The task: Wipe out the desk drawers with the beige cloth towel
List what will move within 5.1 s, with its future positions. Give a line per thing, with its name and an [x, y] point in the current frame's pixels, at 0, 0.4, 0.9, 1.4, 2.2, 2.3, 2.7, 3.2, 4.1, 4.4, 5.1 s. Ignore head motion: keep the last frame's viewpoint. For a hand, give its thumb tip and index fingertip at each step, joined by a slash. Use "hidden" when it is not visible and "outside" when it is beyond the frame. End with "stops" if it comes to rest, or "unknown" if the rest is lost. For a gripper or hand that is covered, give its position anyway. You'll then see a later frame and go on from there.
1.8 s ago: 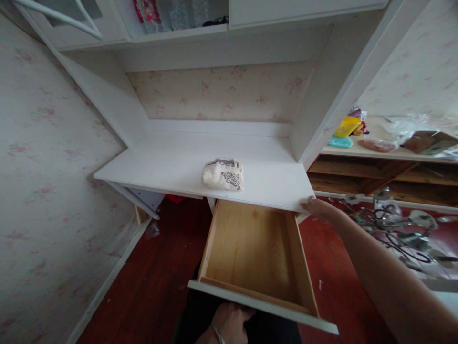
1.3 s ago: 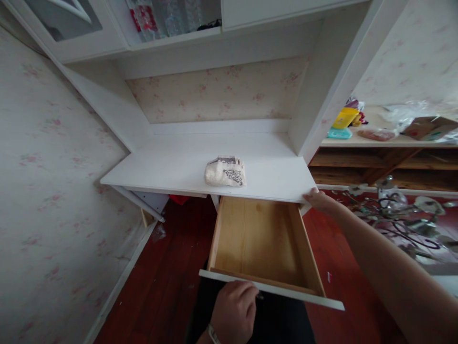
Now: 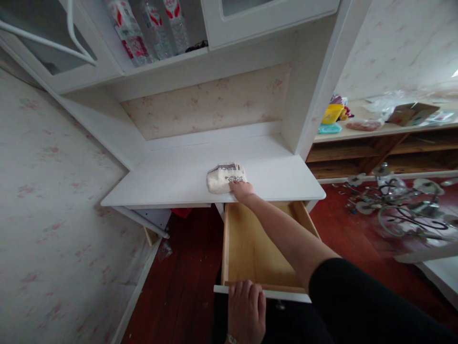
beige patterned cloth towel: [226, 178] [237, 185] [238, 194] [248, 221] [278, 218] [280, 222] [287, 257] [248, 245] [281, 218] [285, 234] [258, 226]
left hand: [256, 294]/[260, 297] [256, 290]/[260, 292] [257, 291]/[260, 291] [256, 290]/[260, 284] [258, 289]/[262, 288] stops
right hand: [235, 189]/[230, 186] [244, 205]/[239, 193] [245, 210]/[233, 198] [245, 240]/[234, 224] [288, 234]/[274, 221] [288, 240]/[274, 227] [291, 284]/[276, 266] [243, 268]/[234, 254] [284, 233]/[271, 220] [290, 252]/[275, 238] unknown

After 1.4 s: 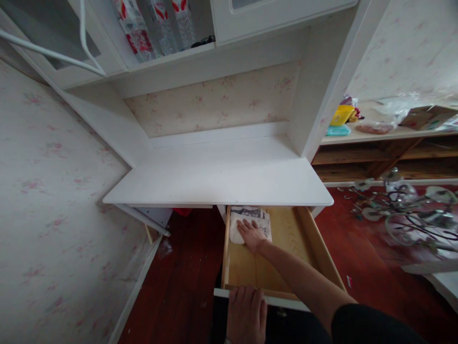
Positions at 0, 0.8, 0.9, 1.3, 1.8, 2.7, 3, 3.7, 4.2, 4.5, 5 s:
beige patterned cloth towel: [250, 225] [281, 222] [283, 227] [290, 264] [250, 249] [285, 223] [289, 239] [261, 230] [245, 224] [239, 226] [242, 226]
right hand: [246, 243]/[235, 227] [292, 240]/[277, 226] [292, 246]/[277, 232] [294, 293]/[279, 273] [244, 273]/[235, 258] [288, 239]/[274, 224] [293, 259]/[278, 243] unknown

